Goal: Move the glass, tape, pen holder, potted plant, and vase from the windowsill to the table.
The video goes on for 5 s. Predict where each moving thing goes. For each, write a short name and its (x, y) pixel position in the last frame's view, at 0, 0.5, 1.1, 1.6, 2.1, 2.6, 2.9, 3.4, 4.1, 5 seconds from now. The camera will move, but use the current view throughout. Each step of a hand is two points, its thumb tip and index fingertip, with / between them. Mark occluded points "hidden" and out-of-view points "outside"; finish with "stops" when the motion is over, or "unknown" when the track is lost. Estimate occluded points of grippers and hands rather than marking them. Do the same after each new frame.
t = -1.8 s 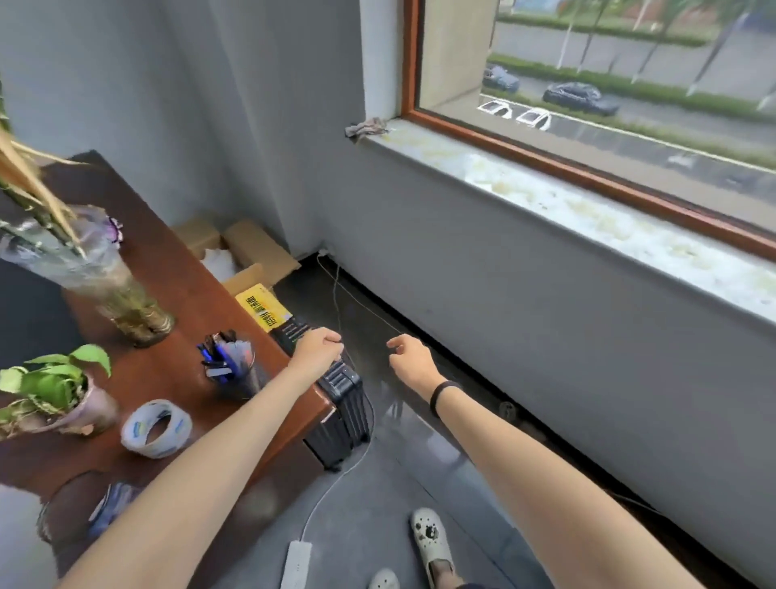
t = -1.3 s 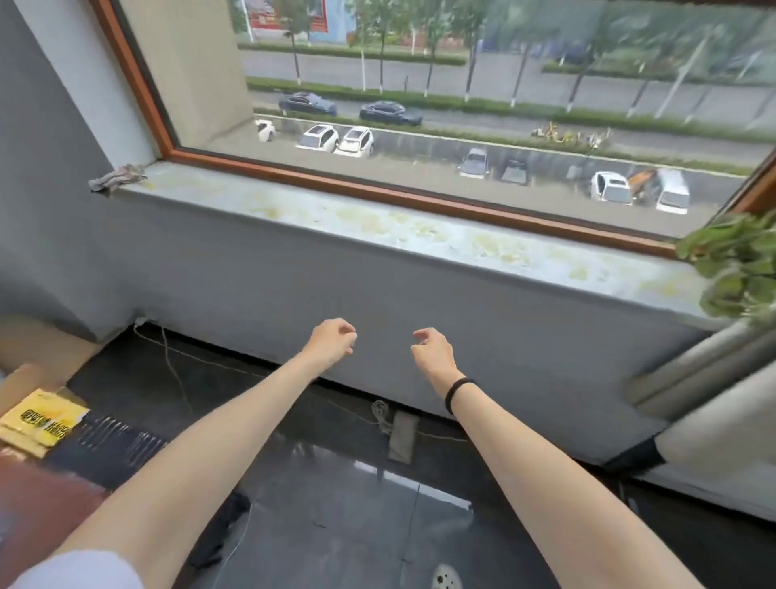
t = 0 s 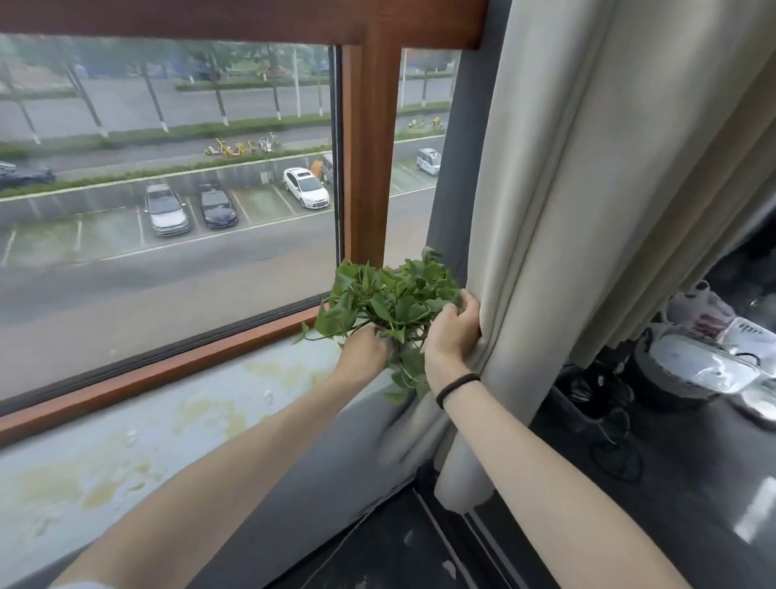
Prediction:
large leafy green potted plant: (388, 313) (391, 314) (377, 277) (252, 399) outside hidden hidden hidden hidden hidden
long beige curtain: (570, 231) (611, 242) (606, 236) (507, 261) (507, 261) hidden hidden hidden hidden hidden
left hand: (378, 342)/(385, 347) (387, 325)/(399, 330) (370, 292)/(379, 297) (277, 456)/(294, 450) unknown
right hand: (456, 310)/(465, 289) (480, 305)/(499, 287) (463, 313)/(461, 302) (338, 420)/(319, 405) outside unknown

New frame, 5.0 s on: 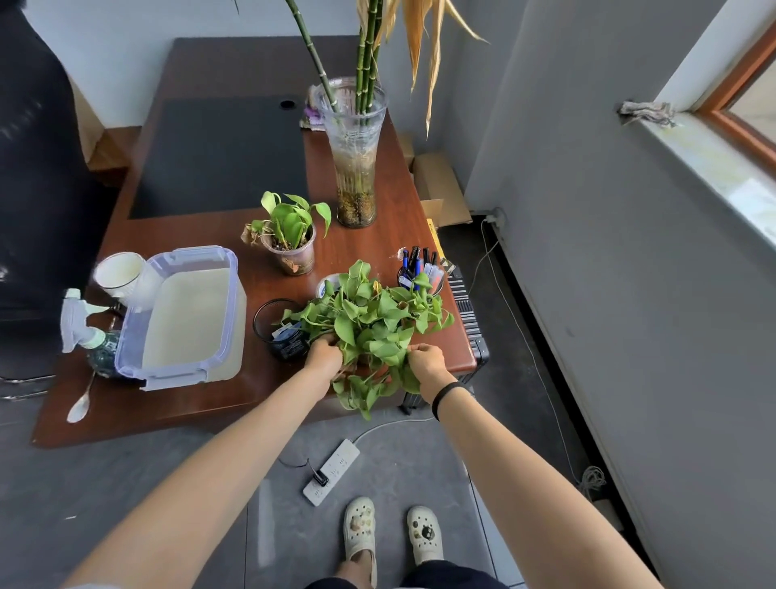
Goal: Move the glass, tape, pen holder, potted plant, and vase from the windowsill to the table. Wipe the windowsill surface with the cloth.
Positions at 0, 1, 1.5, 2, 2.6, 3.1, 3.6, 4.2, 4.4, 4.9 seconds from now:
large leafy green potted plant: (367, 334) (355, 301) (313, 289) (313, 289) hidden hidden hidden hidden hidden hidden
pinkish-brown cloth with dark trim: (647, 113) (647, 113) (647, 113) (647, 113) (647, 113) (647, 113) (654, 115) (733, 93) outside outside
left hand: (341, 346)/(343, 335) (370, 339)/(386, 327) (582, 344)/(590, 351) (657, 227)/(659, 239) (663, 181)/(662, 187) (649, 123)/(645, 119) (636, 116)/(641, 106) (720, 90)/(718, 98) (772, 93)/(761, 103) outside
right hand: (407, 354)/(402, 354) (505, 391)/(488, 385) (648, 392)/(647, 390) (713, 258)/(709, 254) (732, 181)/(723, 173) (700, 150)/(693, 143) (696, 138)/(691, 131) (729, 98)/(715, 103) outside/(764, 97) outside

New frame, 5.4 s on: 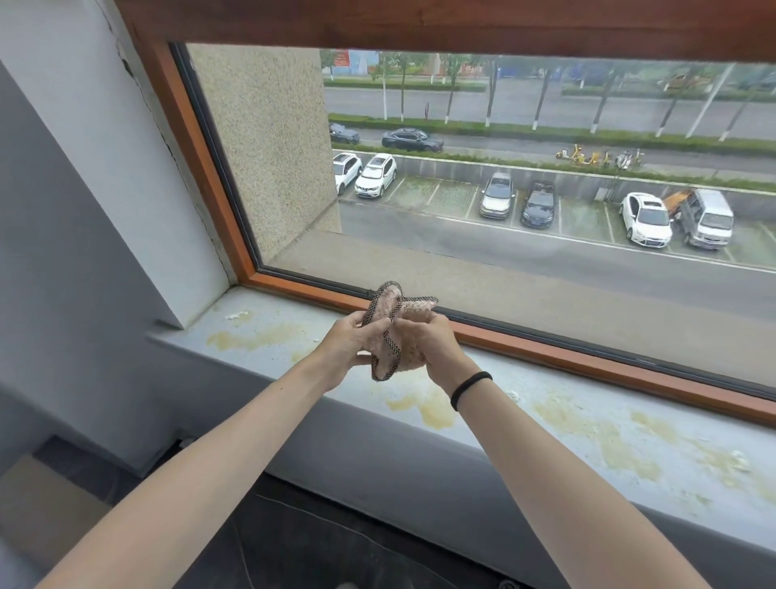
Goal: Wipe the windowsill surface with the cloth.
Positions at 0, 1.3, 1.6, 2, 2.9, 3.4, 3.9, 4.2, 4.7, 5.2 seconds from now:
pinkish-brown cloth with dark trim: (395, 330) (370, 304) (371, 311) (366, 317) (376, 319) (354, 305) (383, 314) (381, 303) (374, 292) (348, 282)
left hand: (389, 319)/(390, 322) (351, 298)/(347, 290) (348, 294)/(344, 291) (353, 297)/(344, 280) (369, 312)/(369, 309) (348, 287)/(330, 274) (333, 281)/(335, 275) (374, 274)/(367, 280) (358, 264)/(364, 260) (328, 215)/(325, 225)
right hand: (393, 322)/(397, 320) (377, 276)/(380, 282) (368, 295)/(379, 292) (386, 284)/(375, 303) (393, 310)/(393, 303) (403, 304)/(394, 302) (418, 277)/(374, 290) (389, 278)/(369, 282) (387, 261)/(372, 265) (407, 301)/(408, 294)

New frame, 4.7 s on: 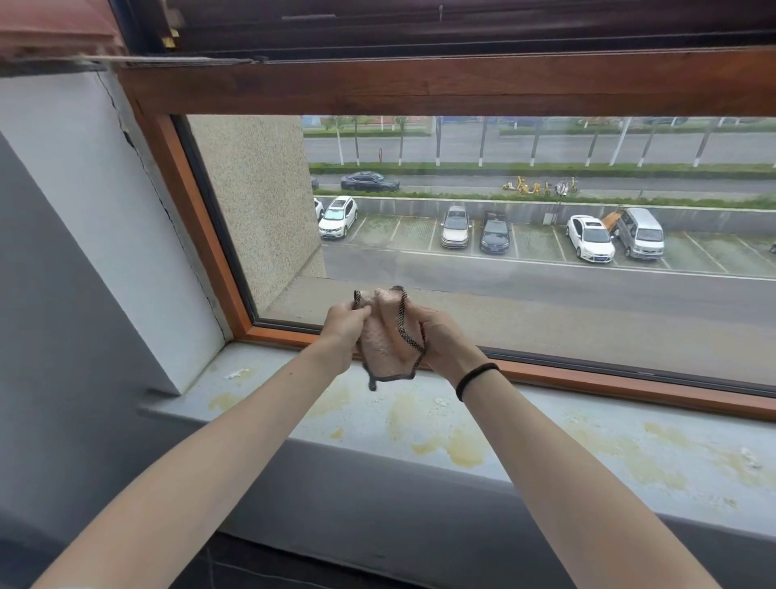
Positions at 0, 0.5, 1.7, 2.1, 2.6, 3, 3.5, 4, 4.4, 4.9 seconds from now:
pinkish-brown cloth with dark trim: (389, 335) (362, 328) (371, 317) (377, 321) (353, 331) (362, 335) (384, 327) (388, 338) (379, 303) (377, 315)
left hand: (371, 309)/(376, 304) (341, 265)/(337, 275) (390, 292)/(389, 244) (382, 273)/(379, 273) (340, 263)/(339, 256) (372, 261)/(369, 253) (372, 270)/(385, 259) (382, 286)/(377, 287) (378, 235)/(381, 244) (339, 252)/(344, 256)
right hand: (401, 304)/(386, 309) (420, 341)/(421, 333) (395, 270)/(387, 263) (386, 266)/(384, 264) (398, 287)/(395, 278) (401, 285)/(389, 274) (393, 284)/(379, 270) (404, 277)/(390, 265) (448, 225)/(403, 240) (392, 276)/(370, 298)

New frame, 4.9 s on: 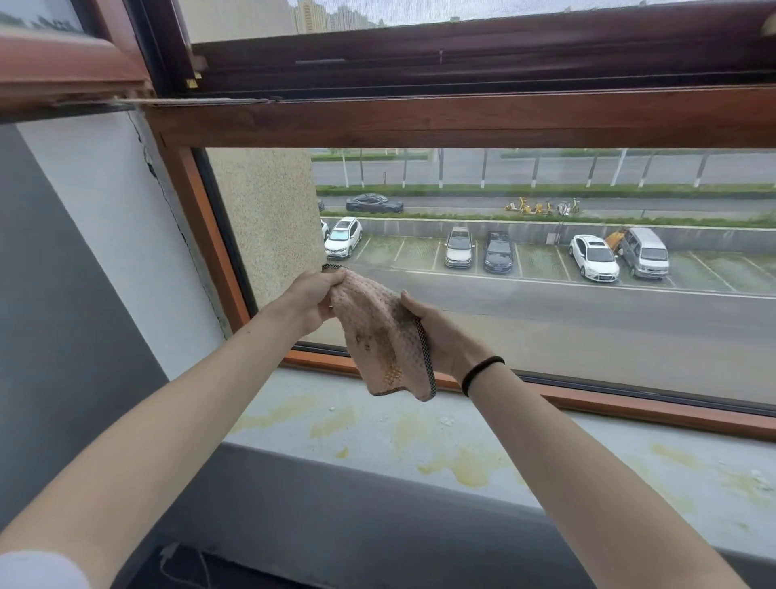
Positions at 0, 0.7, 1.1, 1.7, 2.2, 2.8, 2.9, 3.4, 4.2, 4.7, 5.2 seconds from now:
pinkish-brown cloth with dark trim: (383, 334) (371, 326) (362, 322) (370, 320) (362, 346) (391, 348) (395, 346) (389, 332) (383, 340) (392, 346) (389, 351)
left hand: (346, 274)/(351, 277) (332, 257)/(346, 259) (293, 289)/(302, 276) (307, 279)/(304, 258) (332, 280)/(334, 259) (346, 309)/(366, 332) (358, 306)/(368, 322) (356, 311)/(357, 306) (342, 302)/(356, 316) (383, 327)/(393, 322) (381, 327)/(386, 321)
right hand: (397, 296)/(376, 318) (387, 320)/(371, 326) (407, 313)/(399, 323) (421, 283)/(365, 311) (391, 313)/(364, 339) (413, 304)/(392, 318) (419, 304)/(401, 316) (415, 302)/(415, 306) (410, 331)/(410, 310) (409, 349)/(407, 340) (406, 349)/(389, 348)

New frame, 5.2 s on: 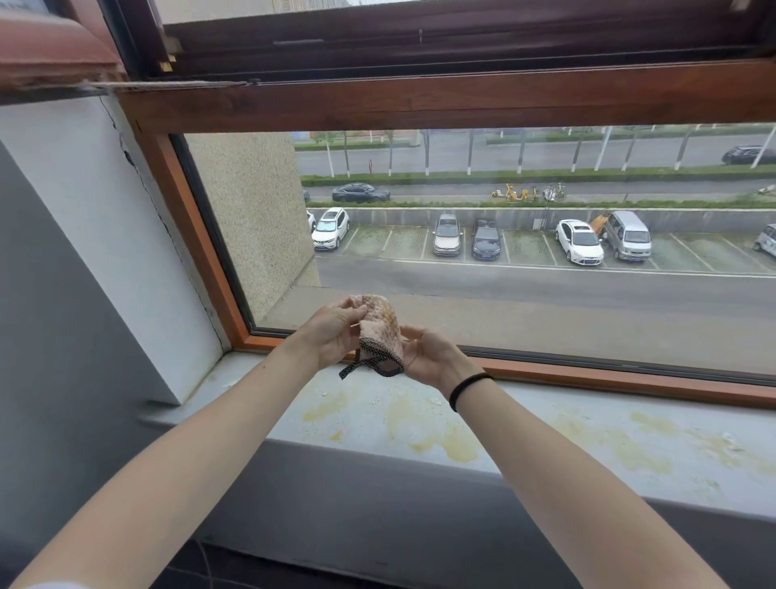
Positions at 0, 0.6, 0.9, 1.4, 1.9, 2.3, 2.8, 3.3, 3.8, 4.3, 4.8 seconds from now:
pinkish-brown cloth with dark trim: (378, 334) (374, 341) (380, 342) (367, 366) (244, 393) (226, 350) (233, 358) (241, 361) (233, 366) (212, 391) (206, 401)
left hand: (370, 310)/(374, 304) (371, 337)/(376, 325) (367, 325)/(393, 344) (360, 349)/(376, 355) (248, 373)/(251, 380) (213, 358)/(219, 345) (221, 357)/(230, 353) (227, 363)/(249, 347) (220, 372)/(243, 355) (197, 398)/(216, 374) (187, 408)/(210, 387)
right hand: (395, 331)/(378, 330) (390, 337)/(382, 331) (394, 351)/(392, 328) (420, 382)/(416, 374) (329, 380)/(317, 376) (306, 366)/(301, 355) (313, 362)/(297, 342) (316, 355)/(297, 342) (314, 355)/(294, 332) (314, 356)/(296, 331) (319, 357)/(301, 340)

